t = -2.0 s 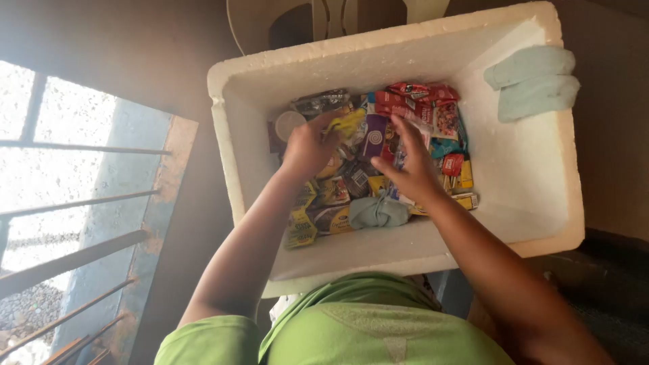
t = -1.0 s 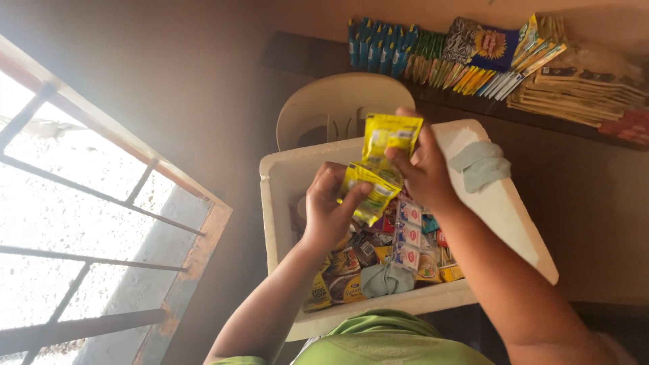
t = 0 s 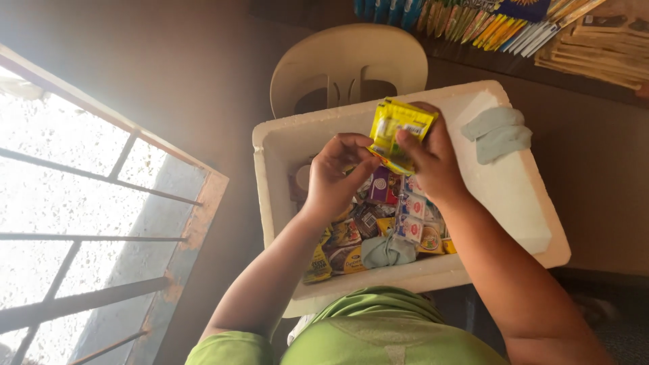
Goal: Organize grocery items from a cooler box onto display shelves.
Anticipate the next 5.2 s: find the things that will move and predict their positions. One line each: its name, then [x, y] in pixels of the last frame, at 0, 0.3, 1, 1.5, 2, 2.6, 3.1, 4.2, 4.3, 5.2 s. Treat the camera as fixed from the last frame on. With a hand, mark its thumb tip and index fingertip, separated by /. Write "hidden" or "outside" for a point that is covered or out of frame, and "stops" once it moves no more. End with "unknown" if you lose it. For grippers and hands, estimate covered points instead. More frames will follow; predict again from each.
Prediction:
yellow Magic Sarap sachet strip: [400, 134] [386, 153] [434, 98] outside outside outside stops
yellow Magic Sarap sachet strip: [317, 262] [317, 262] [317, 262] [317, 262] [317, 262] [317, 262] [317, 262] [346, 202] [359, 189] [399, 145]
left hand: [375, 163]/[369, 146] [368, 143]/[350, 124] [387, 120]/[390, 116] [415, 22]/[411, 26] outside outside [363, 149]/[360, 151] [349, 182]/[355, 171] [358, 168]/[363, 150] [385, 141]/[376, 140]
right hand: [404, 131]/[410, 108] [417, 139]/[392, 120] [413, 122]/[423, 94] [435, 50]/[462, 15] [442, 34]/outside [447, 34]/outside [376, 143]/[373, 136] [348, 205]/[347, 171] [350, 182]/[352, 157] [395, 126]/[402, 89]

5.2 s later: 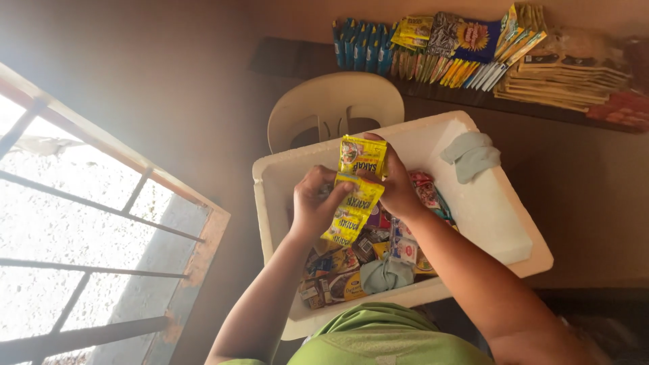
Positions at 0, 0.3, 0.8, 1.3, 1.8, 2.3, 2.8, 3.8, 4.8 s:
yellow Magic Sarap sachet strip: [356, 193] [365, 173] [390, 157] [363, 172] [379, 149] [384, 104] [390, 45] [392, 47] hidden
left hand: [350, 186]/[342, 185] [358, 155]/[338, 162] [365, 204]/[361, 195] [361, 158]/[345, 157] [348, 148]/[345, 134] [363, 114]/[367, 100] [374, 47]/[372, 38] [375, 55]/[367, 39] [345, 168]/[346, 159]
right hand: [359, 172]/[364, 139] [383, 165]/[369, 141] [401, 131]/[416, 104] [389, 155]/[378, 137] [393, 146]/[391, 128] [394, 102]/[390, 96] [395, 52]/[397, 43] [393, 53]/[399, 32] [370, 176]/[369, 165]

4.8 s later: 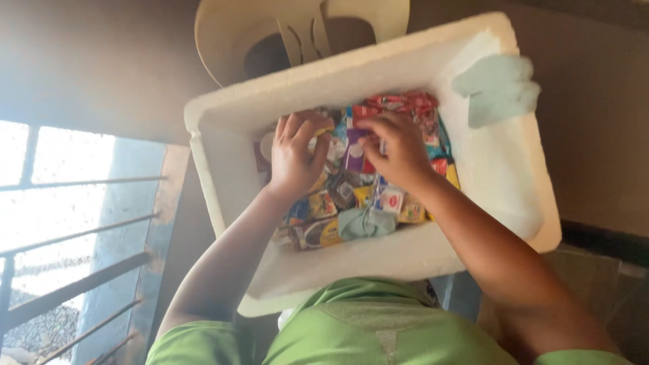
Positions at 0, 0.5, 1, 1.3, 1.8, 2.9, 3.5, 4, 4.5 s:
three-pack of white, red and blue packets: [390, 193] [390, 193] [390, 193] [390, 193] [390, 193] [397, 166] [391, 169] [382, 159] [413, 98]
blue Nestea packet: [301, 209] [301, 209] [301, 209] [307, 201] [316, 190] [326, 210] stops
left hand: [324, 135]/[325, 122] [326, 194]/[326, 189] [305, 160]/[304, 160] [310, 202]/[308, 200] [312, 179]/[319, 168] [312, 206]/[310, 205] [376, 193]/[365, 177] [355, 193]/[351, 172] [358, 118]/[357, 95]
right hand: [361, 142]/[361, 126] [367, 211]/[357, 188] [366, 205]/[364, 183] [366, 199]/[364, 179] [347, 191]/[348, 176] [391, 167]/[399, 150] [391, 175]/[427, 158] [408, 136]/[396, 131] [490, 91]/[471, 80]

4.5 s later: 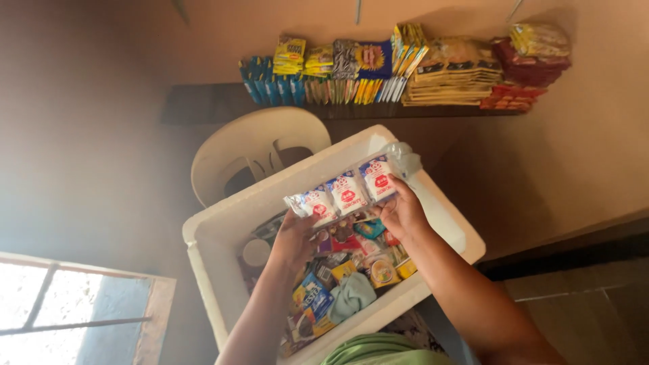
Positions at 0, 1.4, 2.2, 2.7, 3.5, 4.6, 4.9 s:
three-pack of white, red and blue packets: [347, 194] [463, 60] hidden hidden hidden [477, 11] [477, 11]
Curly Tops chocolate bag: [342, 240] hidden hidden hidden [327, 218] [331, 178] [335, 174]
left hand: [314, 217]/[309, 202] [427, 77]/[430, 52] [402, 107]/[401, 81] [331, 212]/[326, 206] [321, 223]/[320, 225] [322, 202]/[317, 191] [325, 204]/[319, 190]
right hand: [392, 177]/[380, 174] [495, 71]/[502, 46] [466, 86]/[458, 60] [335, 209]/[330, 201] [357, 220]/[355, 220] [345, 186]/[340, 181] [348, 175]/[342, 169]

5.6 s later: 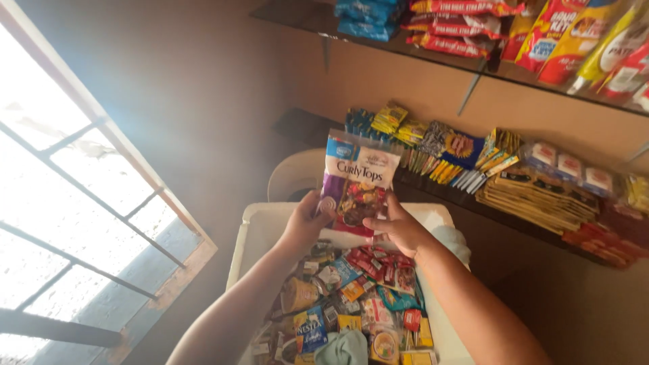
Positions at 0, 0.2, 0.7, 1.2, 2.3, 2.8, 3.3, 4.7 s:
Curly Tops chocolate bag: [357, 185] [348, 131] [297, 5] outside outside stops
left hand: [334, 209]/[331, 195] [330, 167]/[328, 150] [321, 74]/[316, 64] [333, 42]/[331, 46] [341, 62]/[345, 33] [357, 166]/[362, 157] [340, 286]/[351, 273] [329, 291]/[340, 277]
right hand: [366, 219]/[372, 191] [363, 181]/[373, 142] [349, 83]/[374, 41] [347, 68]/[358, 35] [358, 62]/[358, 34] [370, 165]/[368, 155] [368, 297]/[371, 290] [361, 312]/[348, 301]

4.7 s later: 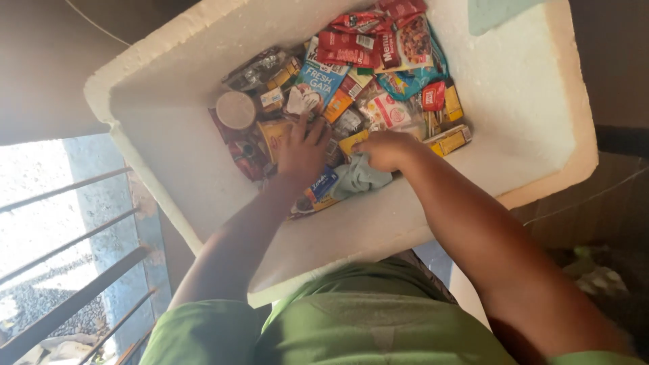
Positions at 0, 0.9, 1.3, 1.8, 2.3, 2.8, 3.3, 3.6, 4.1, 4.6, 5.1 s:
clear pack of white and pink packets: [389, 113] [389, 113] [352, 125] [338, 140] [228, 169] hidden hidden hidden hidden hidden hidden
brown foil snack packet: [345, 127] [309, 125] [310, 146] [305, 139] [334, 163] stops
left hand: [325, 155]/[329, 130] [286, 148]/[303, 121] [317, 160]/[308, 147] [314, 154]/[302, 149] [262, 111]/[290, 96] unknown
right hand: [373, 159]/[352, 149] [365, 117]/[368, 114] [371, 120]/[395, 99] [354, 116]/[362, 108] [314, 105]/[307, 42] unknown

